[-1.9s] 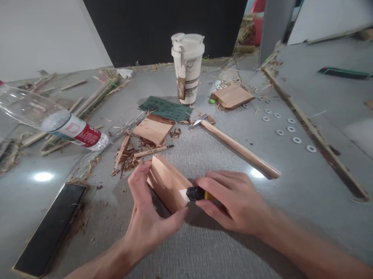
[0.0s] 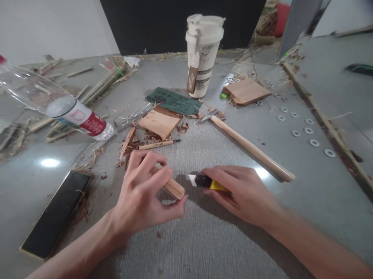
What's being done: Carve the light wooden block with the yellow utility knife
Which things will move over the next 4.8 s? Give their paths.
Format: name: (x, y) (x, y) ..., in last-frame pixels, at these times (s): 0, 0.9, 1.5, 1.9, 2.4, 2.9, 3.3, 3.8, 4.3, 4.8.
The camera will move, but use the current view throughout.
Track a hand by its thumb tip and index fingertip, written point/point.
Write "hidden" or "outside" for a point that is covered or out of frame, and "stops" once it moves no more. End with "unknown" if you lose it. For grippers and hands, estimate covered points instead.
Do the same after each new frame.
yellow and black utility knife: (214, 184) (205, 200) (203, 200) (201, 198) (200, 196) (220, 180) (202, 200) (201, 200) stops
left hand: (179, 188)/(171, 183) (196, 199)/(175, 173) (197, 202)/(174, 174) (196, 198)/(174, 179) (199, 196)/(171, 177) (197, 199)/(167, 176) (196, 202)/(170, 173) (195, 199)/(173, 174) (194, 200)/(174, 176) (198, 203)/(173, 178)
right hand: (204, 190)/(202, 181) (199, 203)/(198, 196) (202, 204)/(192, 194) (199, 201)/(193, 192) (201, 198)/(195, 191) (216, 186)/(210, 174) (198, 206)/(194, 196) stops

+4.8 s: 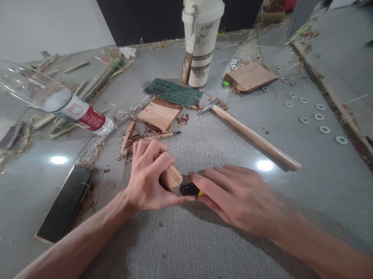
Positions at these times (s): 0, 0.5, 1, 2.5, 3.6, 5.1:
yellow and black utility knife: (199, 191) (199, 187) (231, 160) (203, 186) (228, 160) (200, 194)
left hand: (198, 193)/(173, 169) (197, 189)/(170, 166) (197, 191)/(166, 164) (200, 190)/(171, 162) (199, 197)/(169, 165) (205, 201)/(175, 174)
right hand: (198, 193)/(193, 184) (197, 192)/(196, 181) (220, 167)/(217, 155) (198, 193)/(193, 181) (219, 167)/(216, 156) (196, 196)/(197, 189)

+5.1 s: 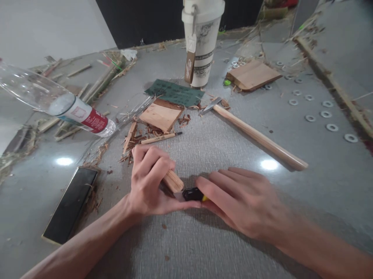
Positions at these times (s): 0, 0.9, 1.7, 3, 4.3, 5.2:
light wooden block: (168, 178) (168, 175) (187, 180) (161, 201) (170, 170) (168, 172)
yellow and black utility knife: (203, 195) (215, 186) (228, 191) (226, 240) (220, 199) (197, 198)
left hand: (208, 203)/(177, 175) (205, 201)/(171, 167) (215, 239)/(188, 160) (172, 207)/(167, 179) (184, 193)/(165, 141) (182, 188)/(157, 139)
right hand: (199, 197)/(200, 190) (210, 192)/(209, 181) (204, 188)/(211, 185) (189, 208)/(197, 229) (202, 194)/(204, 196) (189, 201)/(190, 192)

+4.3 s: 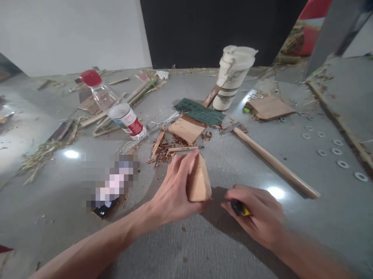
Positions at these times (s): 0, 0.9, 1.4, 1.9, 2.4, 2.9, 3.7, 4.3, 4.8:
light wooden block: (198, 178) (194, 180) (193, 177) stops
yellow and black utility knife: (244, 210) (223, 206) (223, 203) (226, 198) (234, 193) (221, 203) (222, 205) (223, 203) (223, 202)
left hand: (207, 201)/(199, 153) (203, 197)/(191, 150) (204, 195)/(187, 149) (194, 190)/(187, 150) (200, 192)/(191, 153) (202, 194)/(189, 152) (201, 195)/(186, 156) (199, 195)/(184, 153) (198, 195)/(188, 156)
right hand: (227, 204)/(228, 206) (218, 207)/(215, 200) (218, 205)/(217, 198) (219, 201)/(221, 192) (229, 193)/(226, 186) (214, 206)/(213, 196) (214, 207)/(218, 199) (215, 206)/(221, 201) (216, 204)/(222, 199)

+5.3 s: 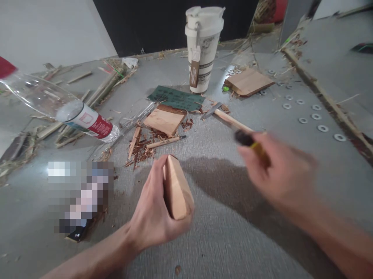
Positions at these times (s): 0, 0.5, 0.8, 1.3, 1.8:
light wooden block: (178, 188) (175, 179) (175, 179) (177, 180) (178, 183)
yellow and black utility knife: (256, 149) (220, 188) (218, 199) (211, 205) (211, 207)
left hand: (189, 201)/(174, 156) (192, 193)/(170, 151) (190, 196)/(169, 151) (196, 199)/(171, 150) (188, 206)/(178, 155)
right hand: (236, 153)/(238, 148) (211, 192)/(212, 185) (209, 203)/(210, 194) (203, 216)/(206, 200) (205, 213)/(208, 198)

